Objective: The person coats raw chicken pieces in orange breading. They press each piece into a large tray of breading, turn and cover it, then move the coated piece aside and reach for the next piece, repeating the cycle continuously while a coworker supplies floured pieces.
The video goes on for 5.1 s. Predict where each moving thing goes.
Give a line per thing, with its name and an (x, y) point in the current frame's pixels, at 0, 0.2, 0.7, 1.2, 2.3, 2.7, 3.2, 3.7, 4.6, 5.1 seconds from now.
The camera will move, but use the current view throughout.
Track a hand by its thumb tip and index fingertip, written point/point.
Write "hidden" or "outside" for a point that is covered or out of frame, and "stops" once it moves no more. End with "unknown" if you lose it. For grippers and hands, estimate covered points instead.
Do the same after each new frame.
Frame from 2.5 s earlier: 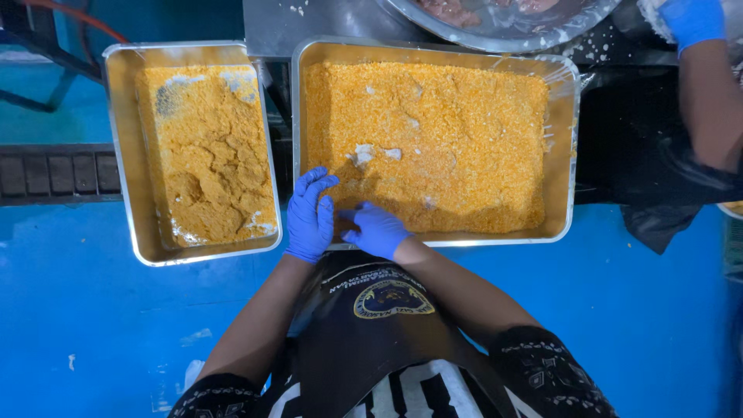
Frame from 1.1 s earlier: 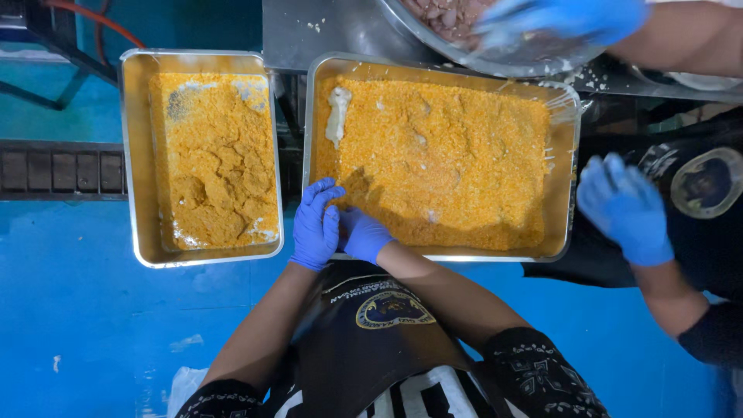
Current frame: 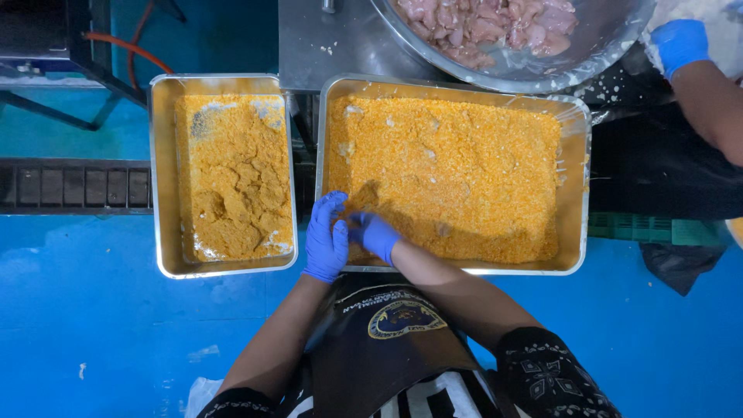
breaded chicken piece: hidden hidden hidden hidden (442, 232) (442, 232) (440, 227) (428, 216) (372, 202) (370, 222)
left hand: (344, 220)/(341, 196) (345, 219)/(338, 195) (346, 219)/(339, 193) (344, 217)/(336, 191) (384, 249)/(386, 239) (386, 257)/(381, 249) (383, 254)/(381, 245) (364, 231)/(363, 218) (350, 226)/(350, 202) (347, 225)/(348, 202)
right hand: (338, 229)/(338, 219) (367, 158)/(370, 139) (341, 249)/(343, 240) (360, 153)/(358, 142) (464, 240)/(467, 237) (460, 243)/(462, 242) (424, 239)/(432, 218) (397, 231)/(414, 220) (388, 232)/(387, 213) (404, 244)/(405, 231)

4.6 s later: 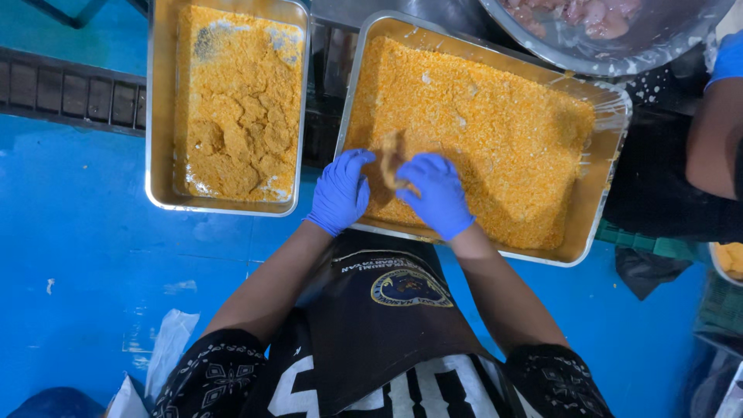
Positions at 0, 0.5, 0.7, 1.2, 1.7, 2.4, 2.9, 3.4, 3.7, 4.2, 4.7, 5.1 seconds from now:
breaded chicken piece: (392, 160) (387, 182) (387, 182) (387, 182) (379, 177) (379, 171) (378, 168) (382, 170) (375, 161) (390, 164) (404, 184) (384, 177)
left hand: (363, 182)/(369, 156) (361, 181)/(367, 156) (362, 180)/(368, 154) (362, 181)/(367, 155) (362, 180)/(367, 156) (367, 183)/(362, 149) (372, 180)/(364, 147) (369, 180)/(362, 146) stops
right hand: (401, 195)/(404, 175) (410, 211)/(412, 198) (410, 200)/(413, 184) (399, 217)/(407, 199) (382, 221)/(388, 186) (358, 200)/(357, 166) (362, 198)/(356, 160) (392, 207)/(378, 161) (387, 194)/(375, 175) (387, 178)/(395, 159) (421, 189)/(429, 167) (392, 202)/(379, 177)

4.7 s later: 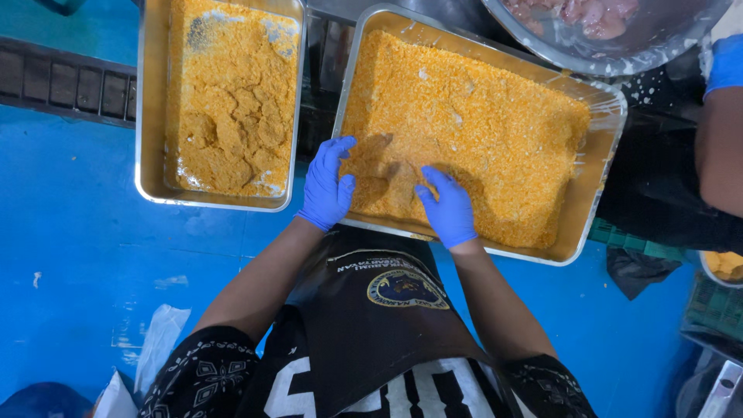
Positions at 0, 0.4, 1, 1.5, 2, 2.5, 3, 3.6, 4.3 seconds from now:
breaded chicken piece: (401, 181) (380, 174) (369, 175) (394, 176) (453, 145) (334, 94) (268, 164) stops
left hand: (357, 173)/(352, 139) (361, 175)/(354, 139) (362, 175)/(354, 140) (362, 173)/(354, 140) (370, 172)/(367, 157) (393, 182)/(382, 176) (390, 190)/(380, 181) (377, 212)/(377, 201) (372, 207)/(375, 198)
right hand: (417, 187)/(426, 164) (388, 199)/(375, 173) (367, 190)/(365, 162) (386, 184)/(404, 170) (445, 151)/(447, 137) (315, 112)/(310, 90) (348, 117)/(348, 99) (467, 217)/(478, 216) (470, 188)/(453, 184)

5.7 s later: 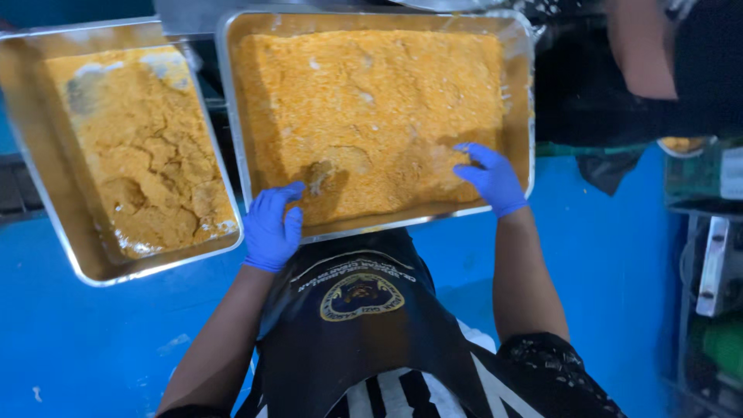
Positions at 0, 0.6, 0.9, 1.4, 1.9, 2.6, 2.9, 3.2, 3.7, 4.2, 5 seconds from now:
right hand: (458, 173)/(459, 153) (473, 179)/(483, 163) (466, 174)/(477, 163) (405, 176)/(441, 147) (364, 204)/(388, 175) (357, 204)/(360, 180) (344, 172)/(345, 163) (334, 174)/(334, 161) (351, 171)/(362, 144) (365, 175)/(373, 160) (316, 207)/(328, 162)

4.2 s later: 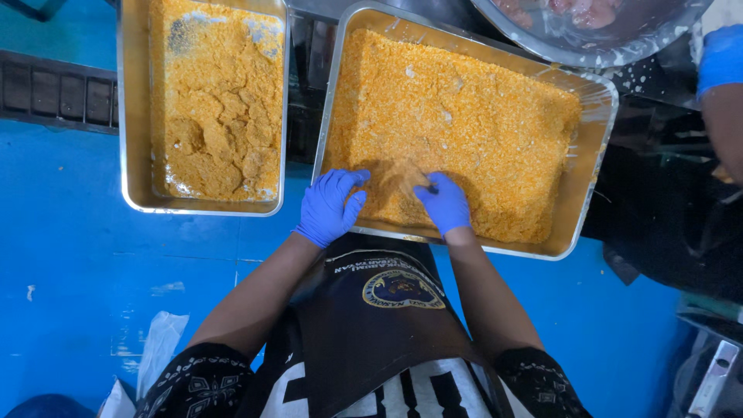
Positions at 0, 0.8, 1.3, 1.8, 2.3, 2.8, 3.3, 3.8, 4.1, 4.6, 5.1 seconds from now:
breaded chicken piece: (407, 176) (393, 180) (397, 181) (401, 176) (394, 173) (390, 179) (382, 173) (372, 165) (380, 171) (380, 171) (401, 170)
left hand: (364, 195)/(365, 175) (362, 196)/(366, 175) (363, 195)/(366, 175) (364, 194)/(366, 172) (363, 193)/(362, 168) (364, 195)/(362, 170) (364, 201)/(354, 156) (365, 198)/(345, 148) (364, 195)/(346, 148) stops
right hand: (415, 189)/(426, 178) (363, 204)/(386, 166) (393, 185)/(399, 175) (403, 184)/(409, 163) (418, 209)/(420, 187) (417, 208)/(413, 198) (377, 214)/(385, 175) (348, 191)/(349, 150) (373, 196)/(380, 164) (398, 209)/(402, 211) (392, 195)/(390, 162)

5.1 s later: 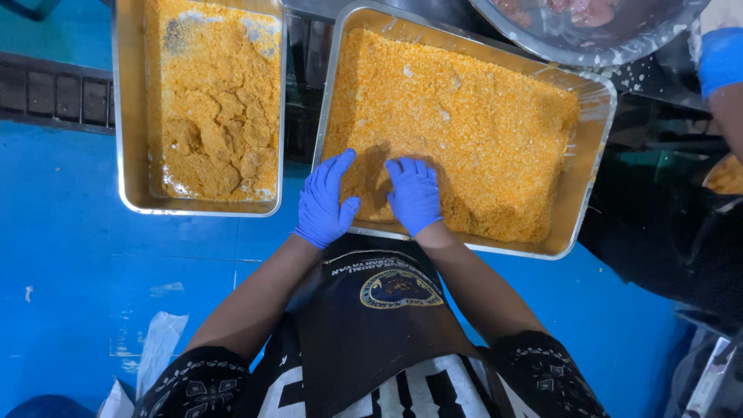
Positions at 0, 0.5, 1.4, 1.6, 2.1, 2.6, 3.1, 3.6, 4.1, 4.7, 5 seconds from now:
breaded chicken piece: (397, 172) (412, 162) (209, 147) (180, 184) stops
breaded chicken piece: hidden hidden hidden hidden hidden (430, 192) (447, 175) (442, 164) (395, 161) (384, 164) (373, 166)
left hand: (363, 198)/(348, 152) (365, 196)/(352, 150) (381, 187)/(374, 177) (381, 186)/(372, 184) (371, 201)/(367, 195) (361, 201)/(359, 197) (358, 201)/(356, 197) (361, 200)/(359, 194) (354, 192)/(350, 160) (354, 192)/(333, 150) (356, 193)/(335, 149)
right hand: (389, 196)/(387, 163) (437, 166)/(439, 155) (224, 129)/(221, 117) (300, 118)/(300, 109) (450, 202)/(453, 199) (444, 181)/(431, 180) (475, 159)/(446, 159) (464, 155)/(447, 149) (400, 201)/(431, 166) (389, 178)/(397, 155) (366, 192)/(375, 153)

